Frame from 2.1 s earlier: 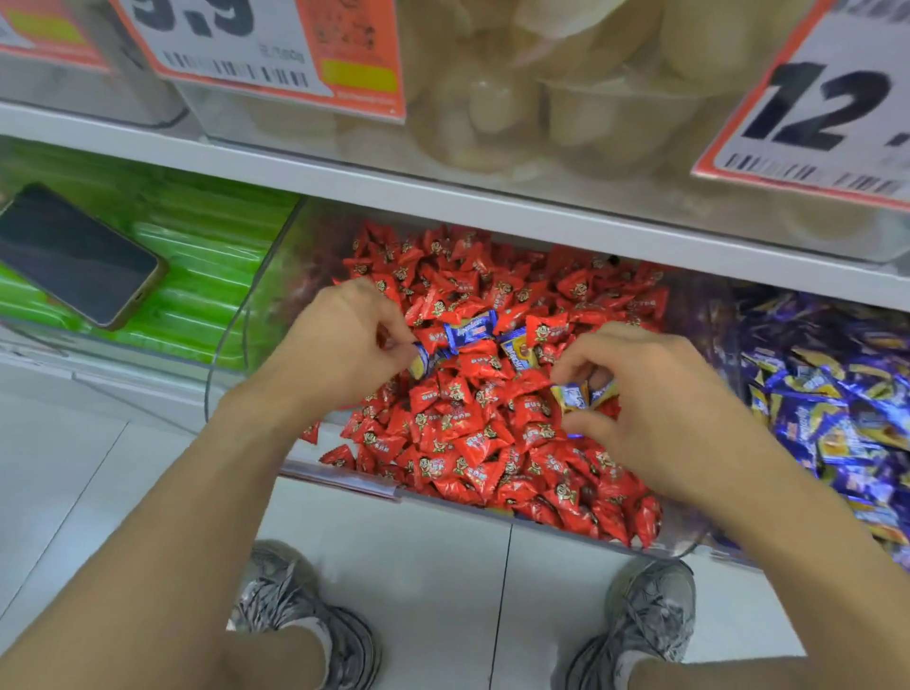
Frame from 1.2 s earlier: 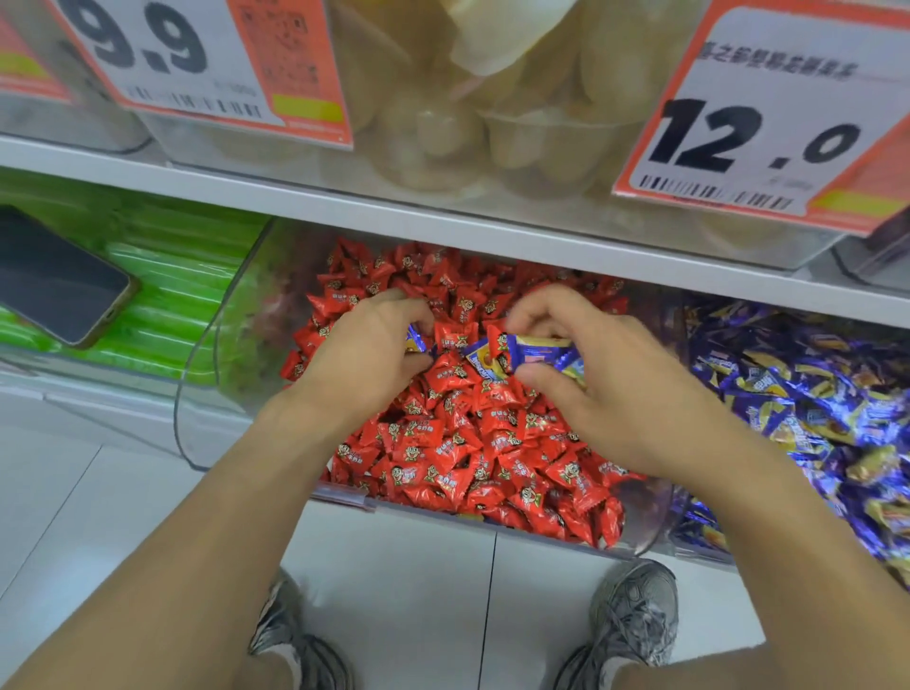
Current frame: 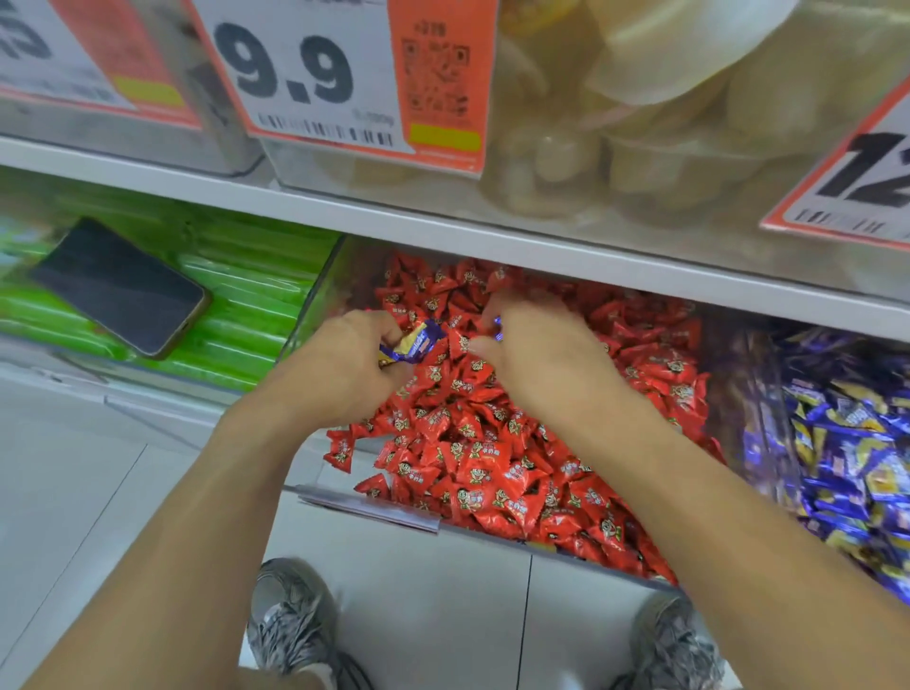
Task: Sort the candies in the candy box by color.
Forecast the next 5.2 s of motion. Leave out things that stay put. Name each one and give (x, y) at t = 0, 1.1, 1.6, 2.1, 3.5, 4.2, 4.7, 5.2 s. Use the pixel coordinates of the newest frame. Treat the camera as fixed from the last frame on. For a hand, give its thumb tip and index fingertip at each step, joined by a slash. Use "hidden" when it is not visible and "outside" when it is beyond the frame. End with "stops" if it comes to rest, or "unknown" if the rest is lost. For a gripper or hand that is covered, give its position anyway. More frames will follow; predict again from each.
blue and yellow wrapped candies: (412, 344) (405, 336) (506, 403) (894, 432) hidden hidden hidden hidden
blue and yellow wrapped candies: (498, 329) (516, 338) (553, 381) outside hidden hidden hidden hidden
blue and yellow wrapped candies: hidden hidden hidden hidden hidden (597, 458) (571, 449) (605, 424)
left hand: (415, 367)/(406, 360) (423, 353)/(399, 362) (525, 428)/(532, 395) outside (471, 418)/(457, 410) (502, 462)/(498, 414) (466, 447)/(486, 443) (567, 438)/(575, 447)
right hand: (477, 336)/(488, 327) (469, 357)/(483, 354) (503, 377)/(508, 370) outside (471, 409)/(457, 399) (578, 504)/(541, 423) (569, 470)/(567, 449) (614, 449)/(602, 404)

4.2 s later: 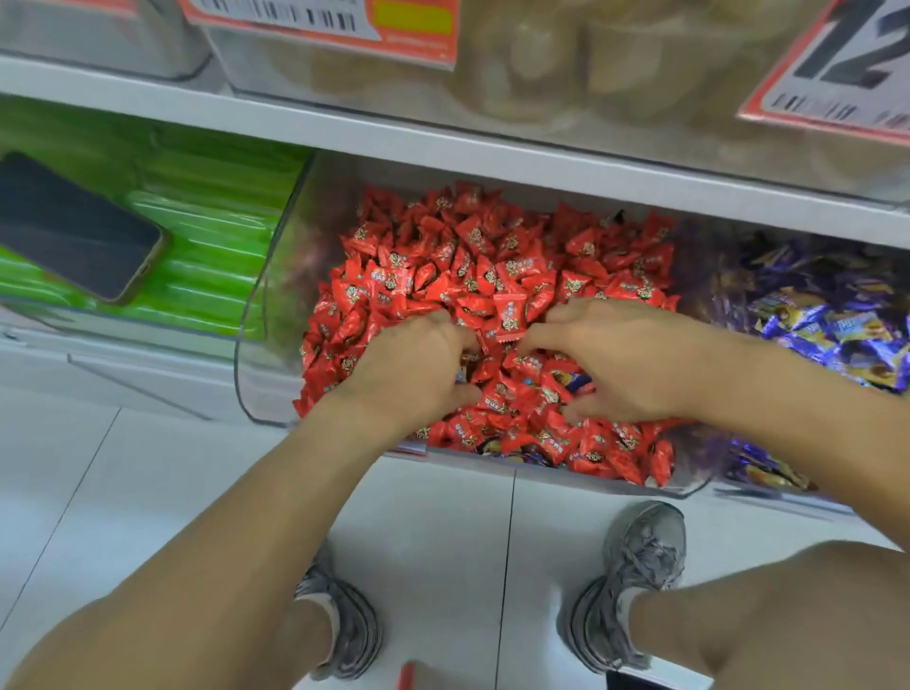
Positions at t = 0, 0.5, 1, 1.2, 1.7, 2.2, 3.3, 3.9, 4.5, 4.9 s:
blue and yellow wrapped candies: (574, 381) (549, 373) (582, 347) (593, 349) (574, 403) hidden (511, 444) (560, 442) (593, 376) (603, 365)
blue and yellow wrapped candies: hidden hidden hidden hidden (513, 398) (466, 377) (462, 378) (494, 415) (490, 360) (544, 321)
left hand: (483, 392)/(478, 347) (449, 380)/(467, 374) (545, 363)/(554, 371) (543, 389)/(535, 358) (513, 430)/(515, 391) (480, 407)/(486, 386) (490, 397)/(467, 398) (516, 432)/(503, 434) (494, 362)/(481, 379) (574, 317)/(570, 325)
right hand: (556, 424)/(521, 353) (548, 393)/(546, 375) (590, 370)/(579, 327) (590, 363)/(567, 362) (586, 403)/(547, 442) (536, 416)/(497, 396) (524, 445)/(474, 442) (561, 466)/(523, 457) (608, 404)/(572, 376) (575, 386)/(570, 337)

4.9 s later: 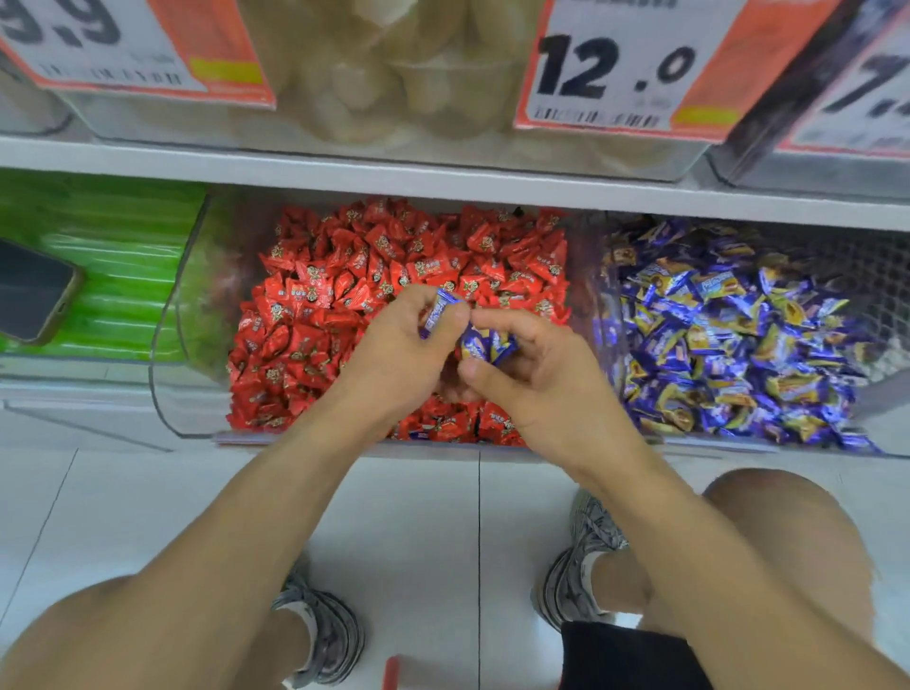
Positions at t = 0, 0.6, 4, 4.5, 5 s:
blue and yellow wrapped candies: hidden hidden (491, 434) (491, 434) (489, 409)
left hand: (464, 305)/(465, 312) (710, 342)/(726, 257) unknown
right hand: (468, 365)/(459, 323) (776, 340)/(754, 290) unknown

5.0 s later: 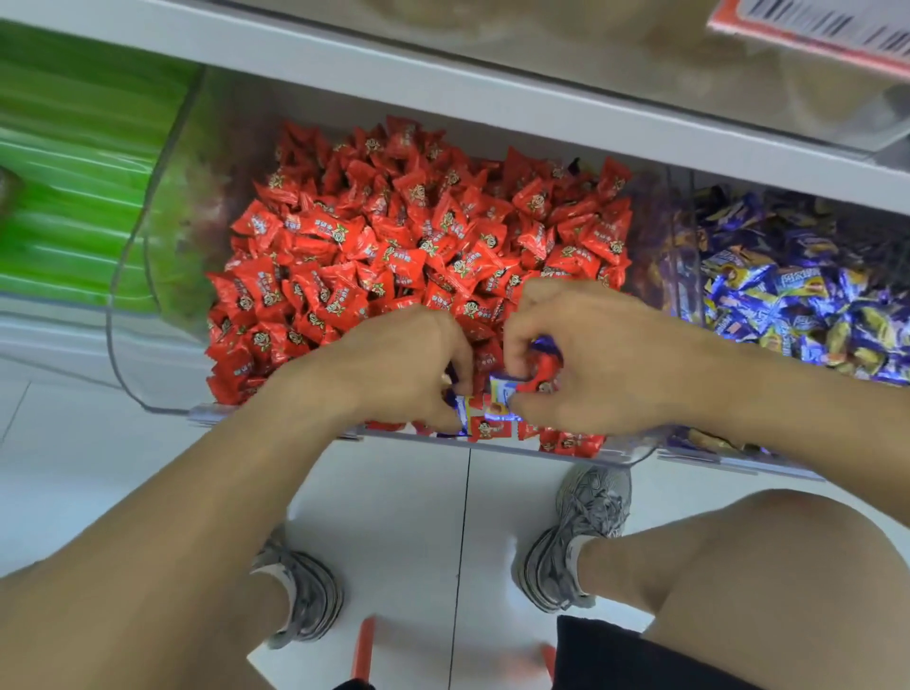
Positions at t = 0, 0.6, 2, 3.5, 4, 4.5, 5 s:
blue and yellow wrapped candies: (456, 407) (567, 323) hidden hidden hidden hidden hidden
blue and yellow wrapped candies: (506, 393) (579, 356) hidden hidden hidden hidden hidden
left hand: (460, 419)/(464, 393) (580, 334)/(592, 351) (866, 346)/(843, 318) (439, 404)/(445, 354) (397, 264)/(381, 176) (414, 349)/(415, 280) (412, 348)/(405, 286)
right hand: (498, 401)/(511, 380) (560, 362)/(572, 313) (871, 317)/(831, 281) (581, 227)/(563, 157) (398, 221)/(438, 200) (491, 258)/(493, 210) (421, 171)/(416, 207)

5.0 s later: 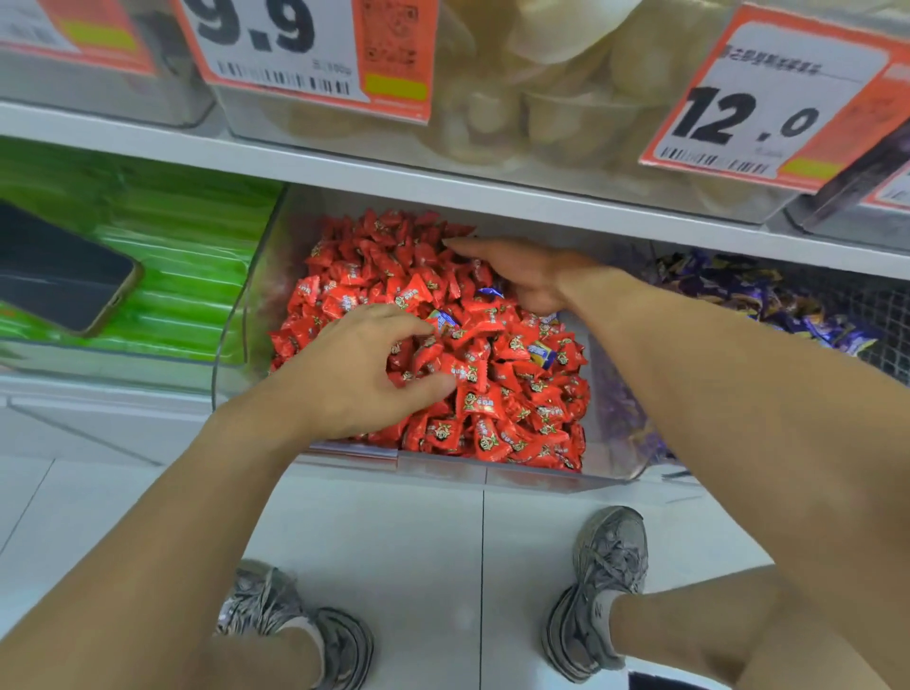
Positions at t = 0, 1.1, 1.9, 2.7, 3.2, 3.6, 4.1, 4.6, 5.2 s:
blue and yellow wrapped candies: (444, 319) (413, 321) (464, 357) (486, 344) (499, 337) (488, 325) (658, 322) hidden hidden
blue and yellow wrapped candies: hidden (495, 380) (536, 386) (552, 347) (586, 310) (585, 333) (792, 328) hidden hidden
left hand: (452, 376)/(437, 336) (432, 341)/(430, 304) (497, 352)/(504, 346) (561, 407)/(554, 376) (505, 324)/(506, 337) (546, 309)/(531, 326) (760, 327)/(770, 318) (617, 343)/(637, 322) (558, 383)/(533, 373)
right hand: (442, 250)/(436, 278) (515, 410)/(508, 345) (530, 378)/(506, 366) (552, 351)/(541, 322) (560, 337)/(565, 296) (539, 356)/(535, 311) (773, 339)/(772, 302) (788, 310)/(794, 291) (537, 302)/(550, 274)

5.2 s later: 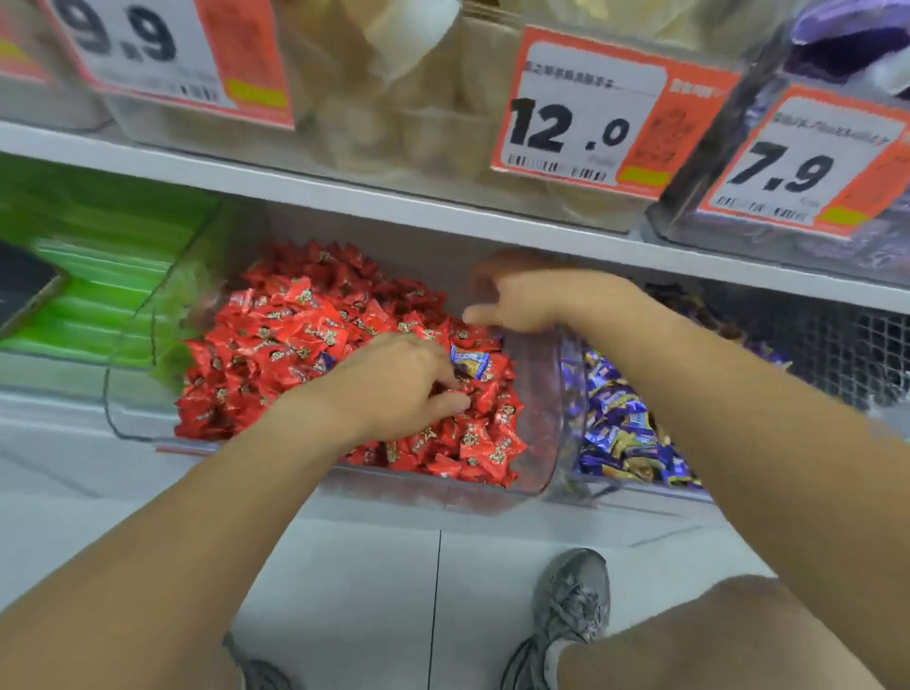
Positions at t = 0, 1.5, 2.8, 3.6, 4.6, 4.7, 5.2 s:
blue and yellow wrapped candy: (471, 364) (462, 387) (444, 382) (552, 307) hidden hidden hidden
blue and yellow wrapped candy: hidden (477, 333) (516, 320) (649, 318) hidden hidden hidden
left hand: (473, 395)/(457, 389) (458, 378)/(441, 372) (463, 404)/(457, 370) (564, 318)/(549, 329) (386, 410)/(385, 376) (369, 408)/(366, 371) (323, 357)/(320, 314)
right hand: (459, 319)/(479, 295) (471, 346)/(472, 317) (507, 317)/(491, 305) (608, 300)/(600, 301) (424, 385)/(412, 356) (376, 397)/(372, 372) (341, 349)/(353, 332)

